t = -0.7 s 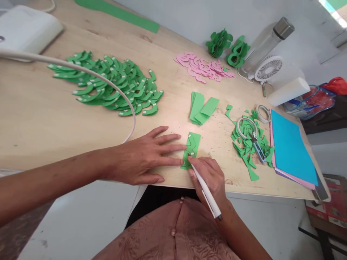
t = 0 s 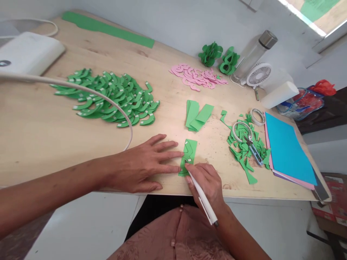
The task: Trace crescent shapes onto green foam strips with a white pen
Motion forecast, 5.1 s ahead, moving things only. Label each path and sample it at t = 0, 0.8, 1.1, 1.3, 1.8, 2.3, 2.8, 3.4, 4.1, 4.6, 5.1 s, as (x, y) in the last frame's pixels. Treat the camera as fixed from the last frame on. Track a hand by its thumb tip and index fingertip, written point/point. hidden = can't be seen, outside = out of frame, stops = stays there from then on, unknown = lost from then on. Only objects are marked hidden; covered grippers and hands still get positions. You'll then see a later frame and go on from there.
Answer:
white pen: (202, 196) (202, 197) (202, 198) (203, 198) (203, 196) (207, 191) (212, 172) (210, 172) (208, 175) (211, 178) (212, 180)
left hand: (160, 185)/(180, 175) (162, 182)/(180, 168) (161, 185)/(183, 170) (161, 187)/(182, 172) (160, 187)/(180, 175) stops
right hand: (189, 176)/(183, 167) (189, 176)/(182, 168) (188, 177)/(182, 167) (188, 177)/(182, 167) (189, 176)/(183, 168) (191, 175)/(184, 167) (191, 163)/(189, 163) (189, 163)/(187, 163) (189, 165)/(186, 164) (191, 166)/(188, 165) (193, 167)/(190, 166)

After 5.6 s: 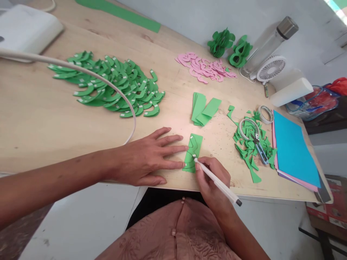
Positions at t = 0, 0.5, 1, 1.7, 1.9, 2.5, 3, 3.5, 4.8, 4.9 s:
white pen: (218, 182) (218, 184) (219, 185) (214, 190) (212, 192) (220, 175) (216, 174) (217, 175) (221, 175) (222, 176)

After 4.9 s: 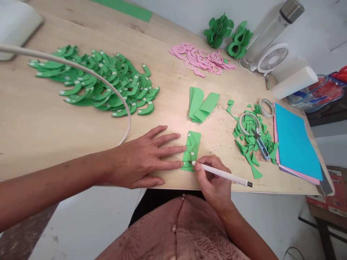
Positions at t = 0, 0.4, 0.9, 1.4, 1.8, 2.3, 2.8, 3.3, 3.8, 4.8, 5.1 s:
white pen: (222, 174) (223, 174) (228, 176) (210, 191) (206, 186) (204, 183) (199, 184) (201, 206) (203, 209) (217, 210) (218, 210)
green foam strip: (191, 151) (191, 151) (192, 153) (195, 161) (203, 173) (213, 190) (211, 198) (214, 229) (212, 259) (96, 163) (114, 152)
green crescent template: (189, 162) (189, 162) (189, 162) (189, 160) (189, 161) (182, 151) (176, 141) (169, 141) stops
green crescent template: (191, 142) (191, 143) (192, 143) (191, 142) (192, 144) (187, 138) (180, 129) stops
left hand: (163, 180)/(182, 169) (163, 180)/(182, 169) (163, 182)/(182, 169) (163, 179)/(182, 168) (187, 172)/(190, 163) (183, 158)/(183, 160) (178, 157)/(179, 159) (181, 192)/(190, 181) (181, 200)/(189, 198) (88, 159)/(105, 145) (96, 152)/(112, 139)
right hand: (198, 163)/(197, 167) (199, 164)/(199, 167) (204, 163)/(201, 161) (201, 168)/(196, 156) (201, 167)/(197, 156) (201, 167)/(194, 155) (196, 170)/(192, 159) (195, 189)/(192, 178) (196, 193)/(193, 183) (206, 187)/(202, 178) (205, 188)/(201, 178)

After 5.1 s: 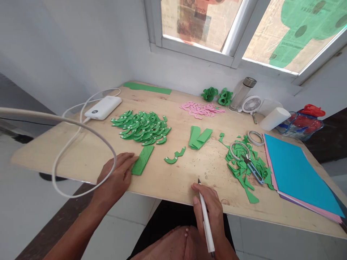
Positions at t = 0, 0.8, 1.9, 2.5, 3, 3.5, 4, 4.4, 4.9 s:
white pen: (206, 219) (219, 203) (217, 204) (211, 197) (199, 188) (196, 192) (195, 193) (197, 195) (199, 192)
green foam strip: hidden hidden (206, 136) (194, 166) stops
green crescent template: (171, 160) (174, 159) (166, 147) (166, 147) (166, 147) (167, 147) (171, 149) (189, 171) (190, 174)
green crescent template: (181, 152) (182, 152) (173, 139) (173, 139) (173, 139) (173, 139) (175, 142) (193, 159) (194, 161)
left hand: (127, 168)/(138, 160) (176, 159)/(178, 155) (197, 137)/(198, 141) (189, 182)/(192, 177) (150, 170)/(151, 160) (163, 150)/(165, 148) (166, 150)/(167, 154) (182, 168)/(185, 171) (186, 177)/(188, 178)
right hand: (197, 199)/(192, 188) (210, 186)/(207, 176) (210, 187)/(206, 177) (205, 183)/(203, 171) (194, 178)/(193, 166) (191, 182)/(189, 171) (191, 183)/(189, 171) (193, 184)/(188, 173) (195, 181)/(190, 170)

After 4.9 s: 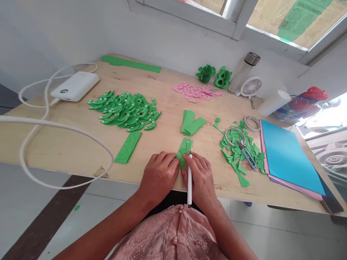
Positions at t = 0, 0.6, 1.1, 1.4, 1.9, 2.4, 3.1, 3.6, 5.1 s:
white pen: (190, 180) (190, 188) (191, 187) (190, 182) (190, 180) (188, 180) (189, 177) stops
green foam strip: (184, 152) (181, 159) stops
green crescent template: (181, 162) (179, 169) stops
left hand: (177, 164)/(179, 166) (171, 167)/(179, 162) (176, 165)/(182, 157) (175, 163)/(182, 155) (174, 162)/(181, 157) (175, 162)/(181, 157) (173, 162)/(180, 157) (173, 163)/(180, 156) (173, 163)/(178, 159)

